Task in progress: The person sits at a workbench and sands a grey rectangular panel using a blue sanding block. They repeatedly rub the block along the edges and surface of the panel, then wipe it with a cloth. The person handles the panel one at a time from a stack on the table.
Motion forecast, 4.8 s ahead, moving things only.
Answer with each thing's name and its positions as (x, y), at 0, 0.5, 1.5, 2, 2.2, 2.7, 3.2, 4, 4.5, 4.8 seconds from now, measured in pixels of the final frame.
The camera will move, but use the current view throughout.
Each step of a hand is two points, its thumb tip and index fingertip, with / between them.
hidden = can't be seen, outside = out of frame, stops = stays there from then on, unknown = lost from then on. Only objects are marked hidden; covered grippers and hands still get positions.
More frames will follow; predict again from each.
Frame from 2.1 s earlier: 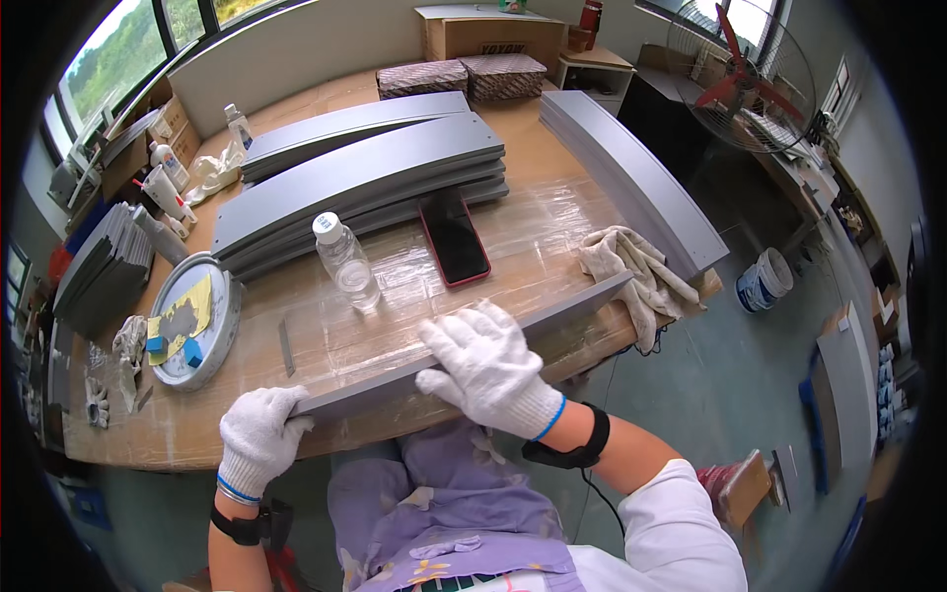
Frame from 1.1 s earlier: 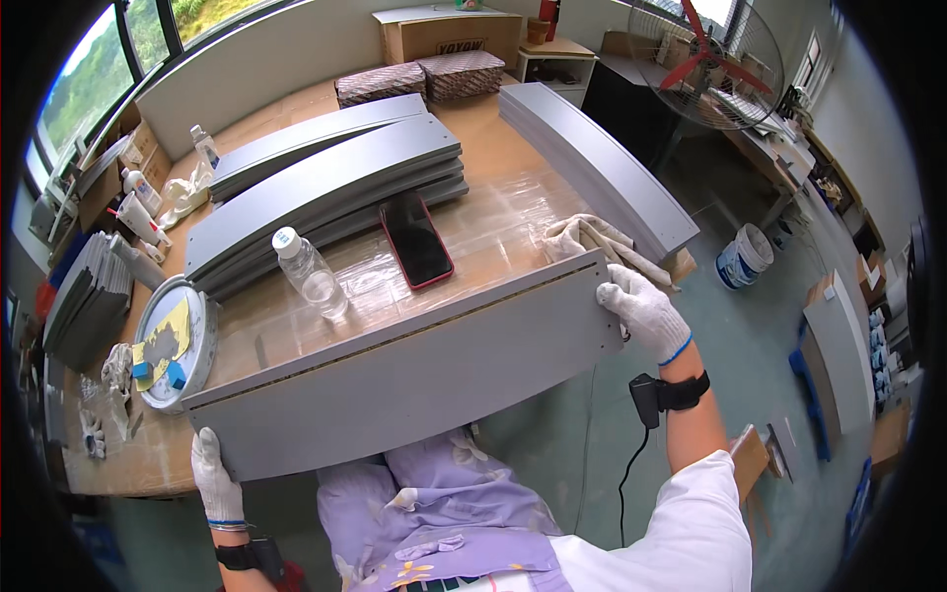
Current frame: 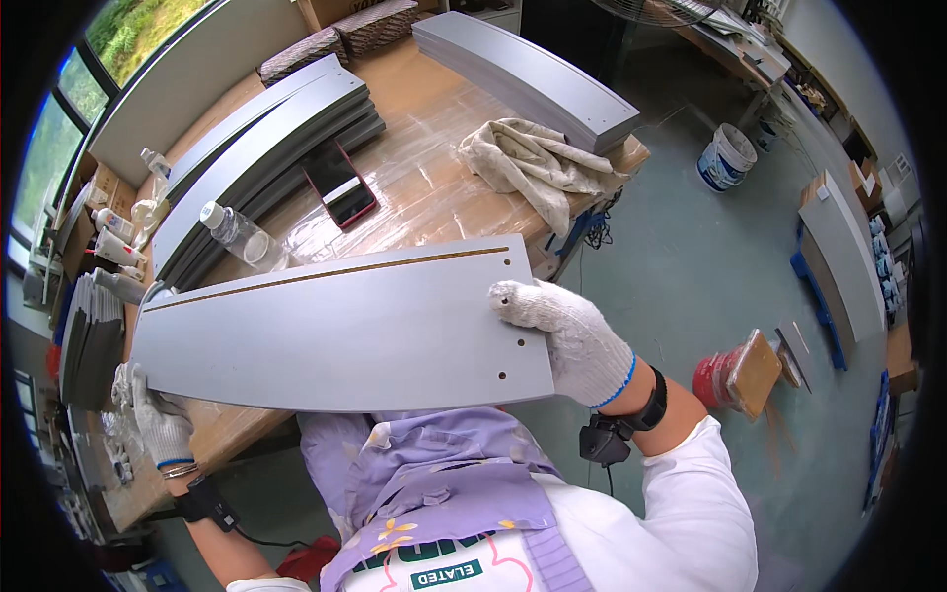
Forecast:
grey grooved panel: (326, 333) (245, 412) (434, 313) (459, 319) (418, 351) (346, 353) (548, 52) (532, 51) (529, 59) (528, 58)
left hand: (139, 367)/(142, 362) (167, 462)/(169, 460) (352, 434)/(352, 417) (374, 436)/(372, 417) (320, 434)/(314, 410) (145, 404)/(151, 357) (190, 379)/(180, 344) (181, 397)/(174, 374) stops
right hand: (504, 288)/(474, 290) (303, 346)/(299, 361) (550, 336)/(541, 342) (553, 340)/(541, 346) (567, 346)/(560, 342) (628, 356)/(607, 343) (682, 125)/(667, 121) (618, 85)/(619, 85) (623, 96)/(619, 95) (630, 95)/(627, 101)

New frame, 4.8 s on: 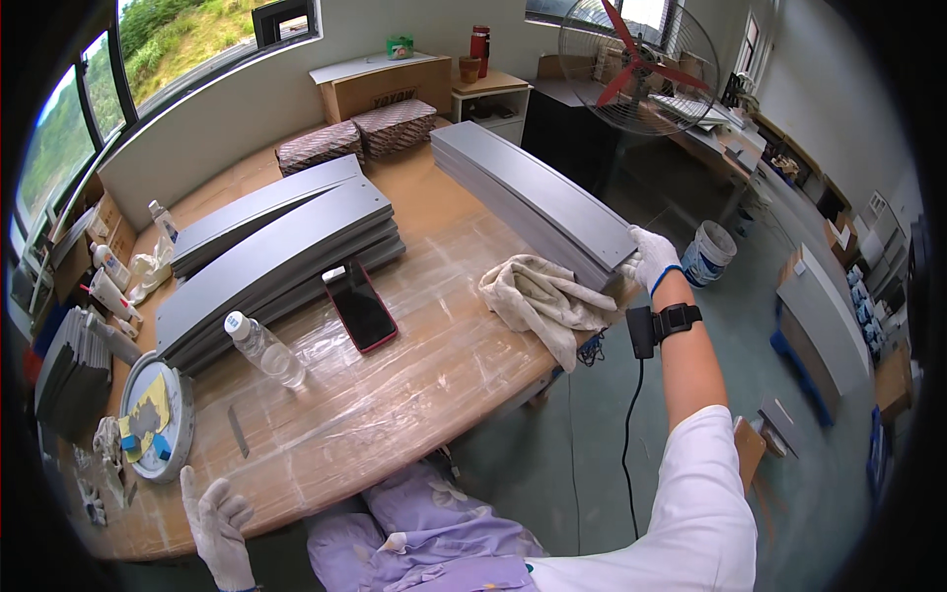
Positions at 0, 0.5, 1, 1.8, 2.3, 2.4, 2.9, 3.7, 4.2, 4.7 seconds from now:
grey grooved panel: (266, 249) (266, 249) (266, 249) (272, 263) (234, 266) (222, 272) (351, 440) (376, 457) (366, 451) (355, 448)
off-white wiping cloth: (539, 299) (539, 299) (539, 299) (539, 299) (539, 299) (539, 299) (507, 289) (476, 349) (489, 340) (286, 547)
left hand: (200, 498)/(186, 468) (199, 499)/(186, 470) (191, 504)/(180, 479) (160, 347)/(167, 359) (104, 337)/(112, 328) (84, 352)/(93, 343) (174, 536)/(182, 529) (267, 528)/(280, 527) (255, 520)/(272, 515) (238, 535)/(283, 525)
right hand: (632, 228)/(628, 232) (589, 271)/(615, 235) (598, 266)/(612, 238) (400, 214)/(401, 204) (401, 214)/(396, 216) (411, 202)/(402, 205) (518, 298)/(528, 254) (471, 377)/(502, 322) (485, 353)/(497, 333) (299, 582)/(273, 571)

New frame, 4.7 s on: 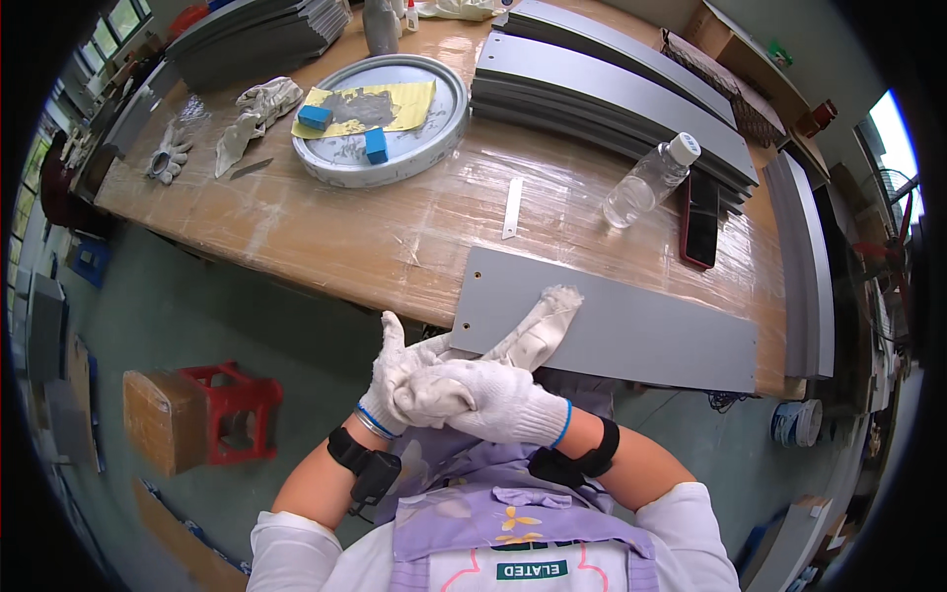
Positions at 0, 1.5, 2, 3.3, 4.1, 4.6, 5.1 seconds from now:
grey grooved panel: (621, 326) (642, 331) (663, 339) (607, 321) stops
off-white wiping cloth: (481, 370) (660, 329) (683, 331) (687, 323) stops
left hand: (392, 308)/(473, 336) (432, 352)/(434, 351) (571, 348)/(575, 291) (450, 342)/(445, 333) (446, 343)/(445, 338) (437, 340)/(447, 332) (433, 344)/(446, 339)
right hand: (446, 415)/(418, 382) (615, 356)/(642, 317) (632, 344)/(657, 308) (673, 353)/(692, 307) stops

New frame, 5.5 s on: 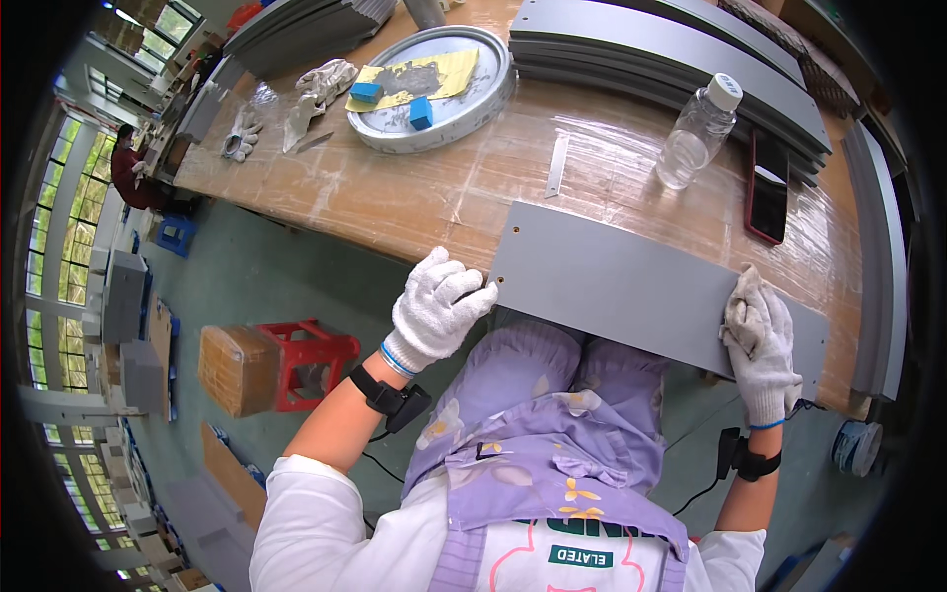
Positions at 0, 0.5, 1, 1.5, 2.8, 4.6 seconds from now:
grey grooved panel: (658, 292) (656, 293) (656, 293) (656, 293) (656, 293) (750, 279)
off-white wiping cloth: (746, 306) (743, 308) hidden hidden (744, 307) (777, 282)
left hand: (478, 300)/(487, 296) (471, 304)/(462, 295) (480, 299)/(481, 299) (486, 302)/(491, 296) (480, 289)/(484, 292) (595, 251)/(587, 221)

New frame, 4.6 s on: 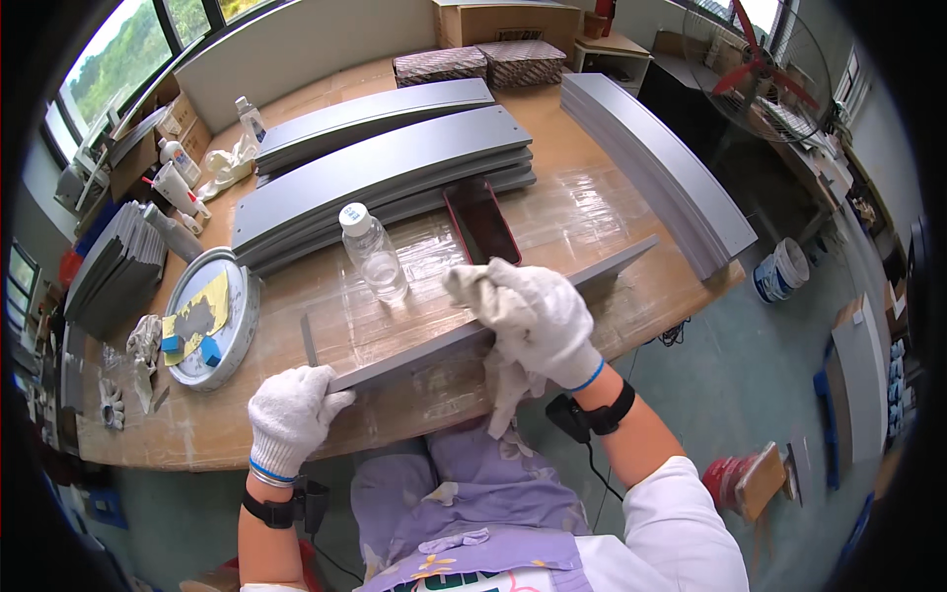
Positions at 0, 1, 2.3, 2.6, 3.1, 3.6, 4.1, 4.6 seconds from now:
grey grooved panel: (481, 332) (448, 400) (450, 393) (468, 399) (503, 371) (476, 392) (444, 398) (428, 404)
off-white wiping cloth: (500, 318) (642, 323) (423, 441) (586, 298) (564, 384) (678, 219) (653, 233) (653, 233)
left hand: (355, 395)/(335, 380) (304, 445)/(308, 433) (283, 464)/(315, 453) (317, 462)/(328, 459) (375, 439)/(346, 404) (304, 452)/(266, 430) (413, 449)/(375, 408) (275, 470)/(250, 462)
right hand: (507, 313)/(496, 275) (643, 284)/(641, 262) (341, 492)/(313, 474) (583, 325)/(587, 286) (505, 400)/(487, 361) (679, 229)/(682, 200) (503, 385)/(484, 341) (459, 380)/(451, 353)

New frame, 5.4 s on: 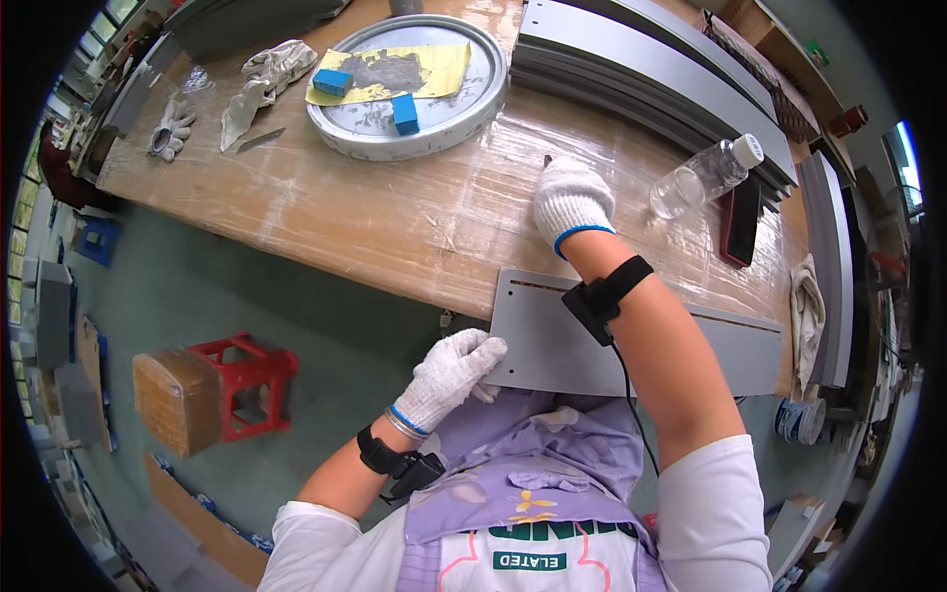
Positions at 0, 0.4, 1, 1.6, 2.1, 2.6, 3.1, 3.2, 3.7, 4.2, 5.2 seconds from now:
grey grooved panel: (651, 343) (641, 340) (634, 334) (635, 334) (635, 334) (638, 337) (657, 347) (656, 347) (639, 343) (643, 342) (637, 334)
thin metal blade: (547, 161) (527, 280) (513, 293) (514, 283) (513, 282) (509, 289) (525, 291) (528, 291) (544, 293) (504, 299) (513, 305)
left hand: (503, 340)/(502, 356) (509, 334)/(507, 356) (509, 336)/(509, 356) (509, 338)/(507, 356) (509, 336)/(507, 354) (506, 338)/(505, 354) (494, 334)/(496, 350) (492, 334)/(494, 350) (496, 337)/(497, 349) (493, 357)/(500, 363) (422, 332)/(504, 362)
right hand: (554, 192)/(558, 184) (536, 321)/(533, 276) (528, 333)/(518, 280) (527, 334)/(518, 278) (527, 332)/(518, 277) (522, 334)/(514, 281) (503, 334)/(512, 279) (507, 334)/(516, 280) (551, 336)/(552, 288) (530, 335)/(512, 288) (540, 351)/(513, 310)

